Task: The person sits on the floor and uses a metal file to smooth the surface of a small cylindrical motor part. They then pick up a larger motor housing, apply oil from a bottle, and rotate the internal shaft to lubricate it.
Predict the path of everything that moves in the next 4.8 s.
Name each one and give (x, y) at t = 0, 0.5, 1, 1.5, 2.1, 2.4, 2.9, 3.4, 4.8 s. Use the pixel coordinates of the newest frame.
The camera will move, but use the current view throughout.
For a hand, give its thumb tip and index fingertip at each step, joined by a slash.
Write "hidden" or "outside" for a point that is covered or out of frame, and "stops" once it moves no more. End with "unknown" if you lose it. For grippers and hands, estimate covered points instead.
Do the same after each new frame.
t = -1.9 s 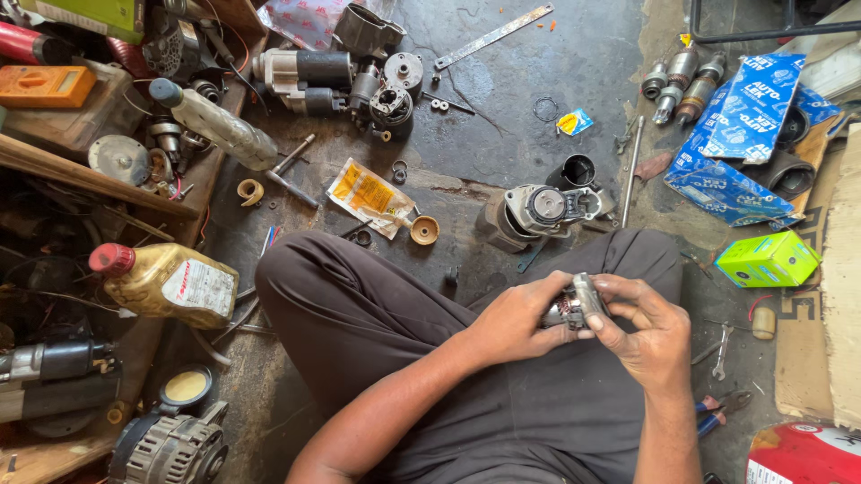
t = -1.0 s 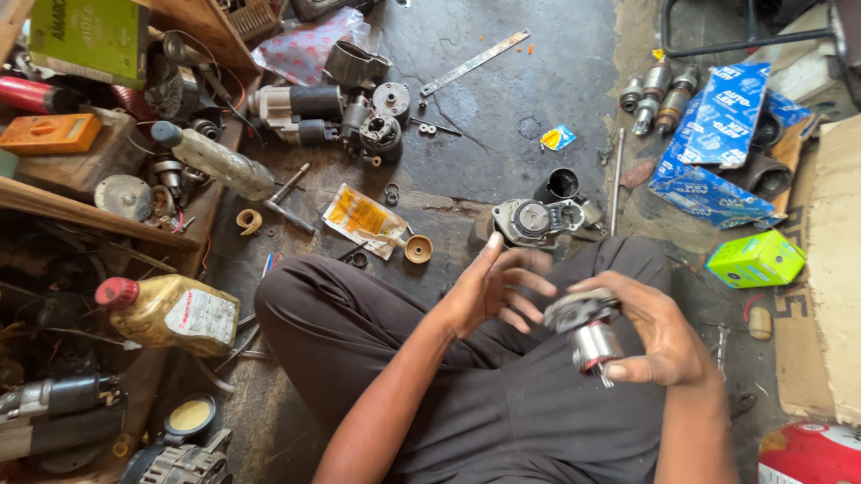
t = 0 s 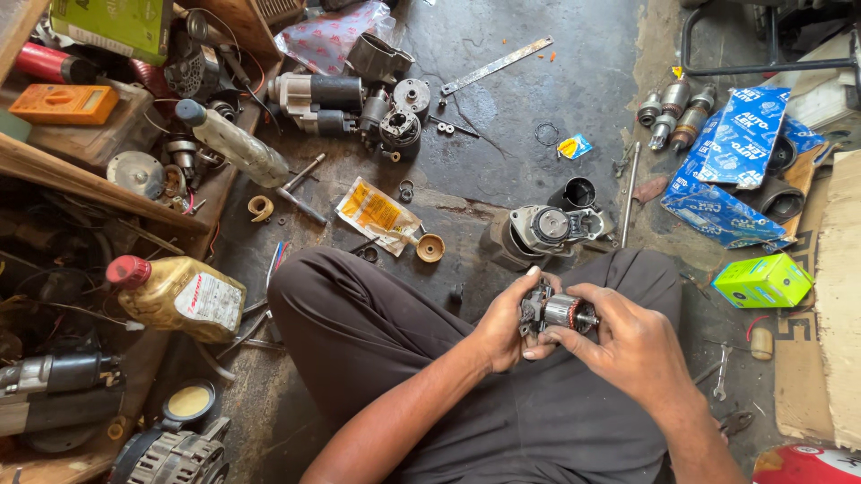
motor armature with grey end cap: (556, 312) (557, 309) (559, 311) (556, 298) (554, 295) (548, 288) (551, 278) (574, 336) (506, 337)
left hand: (534, 266)/(557, 292) (533, 265)/(556, 290) (533, 267)/(553, 292) (522, 262)/(541, 277) (554, 287)/(539, 278) (535, 269)/(531, 268) (522, 261)/(533, 266) (570, 307)/(548, 271) (499, 309)/(507, 315)
right hand: (561, 335)/(575, 287) (555, 330)/(585, 291) (559, 341)/(590, 283) (567, 329)/(609, 300) (538, 332)/(556, 336) (527, 347)/(544, 319) (598, 370)/(628, 349) (581, 340)/(588, 300) (548, 274)/(553, 258)

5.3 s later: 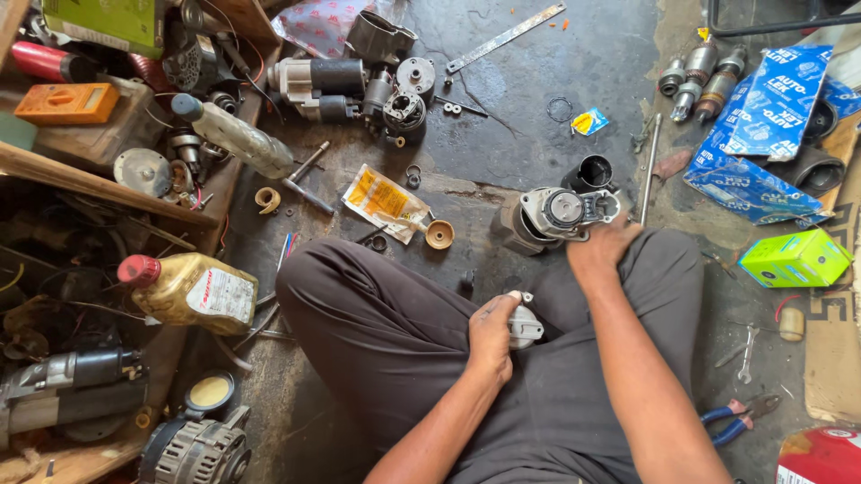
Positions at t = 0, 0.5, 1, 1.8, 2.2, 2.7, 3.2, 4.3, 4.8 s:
flat blue metal file blade: hidden (585, 294) (550, 284) (547, 294) (553, 300) (550, 278) (550, 302) (548, 298) (553, 280)
left hand: (513, 295)/(518, 305) (533, 290)/(539, 295) (539, 296)/(539, 301) (534, 295)/(539, 302) (531, 293)/(534, 297) (538, 297)/(537, 301) (530, 294)/(532, 298) (532, 293)/(535, 301) (539, 301)/(541, 310)
right hand: (577, 219)/(585, 206) (600, 319)/(613, 298) (559, 319)/(559, 297) (560, 314)/(561, 293) (564, 314)/(565, 293) (565, 316)/(565, 294) (562, 316)/(560, 294) (557, 322)/(556, 302) (563, 323)/(565, 301)

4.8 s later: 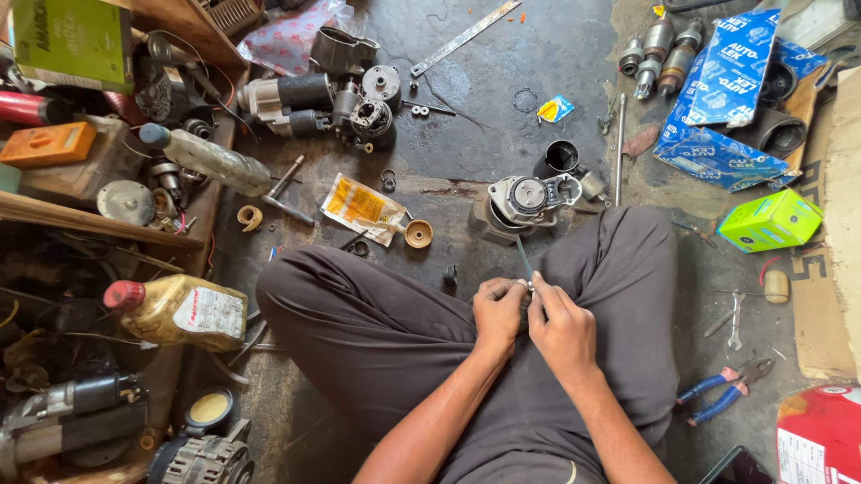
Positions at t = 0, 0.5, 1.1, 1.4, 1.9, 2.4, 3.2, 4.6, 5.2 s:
motor armature with grey end cap: (522, 307) (525, 310) (525, 308) (524, 307) (524, 307) (527, 310) (525, 315) (526, 320) (530, 324)
flat blue metal file blade: (526, 263) (528, 280) (529, 276) (526, 273) (529, 276) (532, 265) (537, 279) (540, 274) (538, 298)
left hand: (522, 287)/(526, 296) (519, 283)/(521, 288) (522, 287)/(524, 290) (521, 285)/(522, 290) (521, 286)/(521, 292) (521, 291)/(522, 294) (525, 286)/(529, 284) (520, 291)/(538, 285) (525, 288)/(547, 291)
right hand: (540, 304)/(539, 283) (539, 304)/(537, 283) (544, 301)/(542, 282) (541, 304)/(539, 283) (538, 303)/(537, 283) (546, 298)/(544, 277) (548, 299)/(544, 280) (538, 307)/(548, 287) (536, 333)/(547, 311)

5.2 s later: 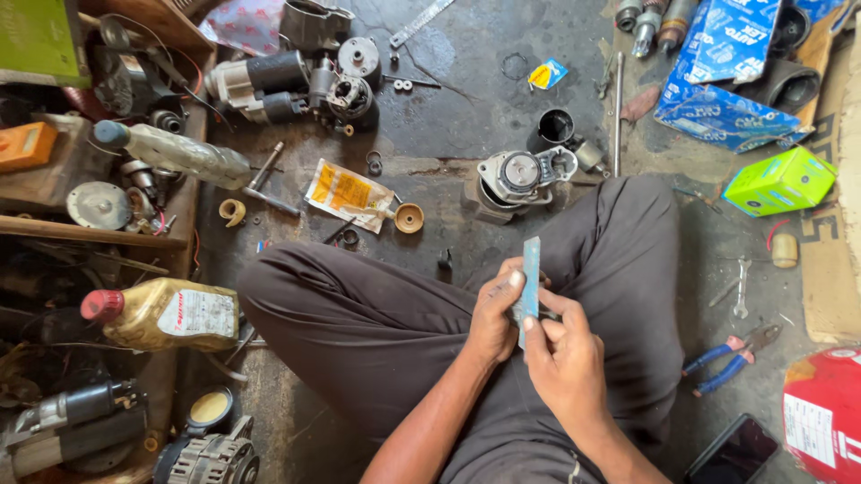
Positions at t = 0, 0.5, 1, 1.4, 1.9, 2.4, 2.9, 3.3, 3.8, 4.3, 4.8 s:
flat blue metal file blade: (530, 284) (526, 281) (532, 260) (524, 283) (535, 266) (520, 295) (534, 265) (520, 287) (538, 258) (531, 258) (527, 263)
right hand: (529, 322)/(541, 297) (526, 314)/(536, 293) (525, 306)/(534, 285) (522, 308)/(536, 287) (523, 313)/(537, 296) (519, 309)/(536, 286) (519, 306)/(535, 287) (519, 302)/(535, 280) (528, 301)/(544, 282) (524, 293)/(539, 272) (522, 293)/(537, 274)

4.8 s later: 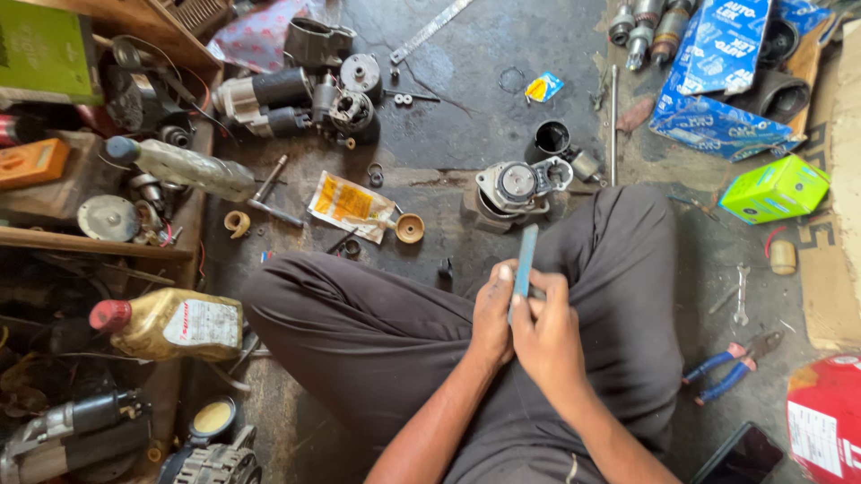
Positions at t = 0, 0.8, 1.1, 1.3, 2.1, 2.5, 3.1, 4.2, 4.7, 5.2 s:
flat blue metal file blade: (525, 266) (518, 288) (513, 294) (525, 266) (522, 280) (526, 262) (528, 261) (521, 271) (523, 279) (530, 268)

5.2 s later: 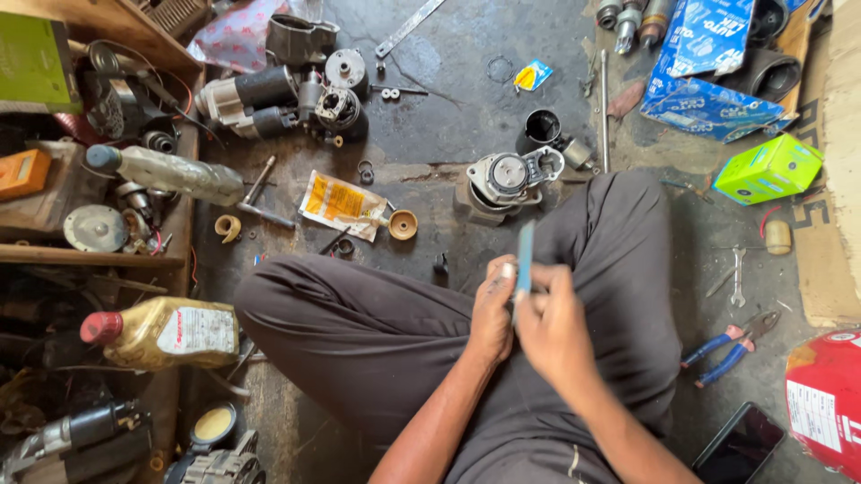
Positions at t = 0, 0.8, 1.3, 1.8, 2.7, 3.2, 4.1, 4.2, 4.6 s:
flat blue metal file blade: (525, 262) (516, 277) (523, 271) (521, 270) (516, 286) (528, 262) (531, 256) (529, 266) (517, 285)

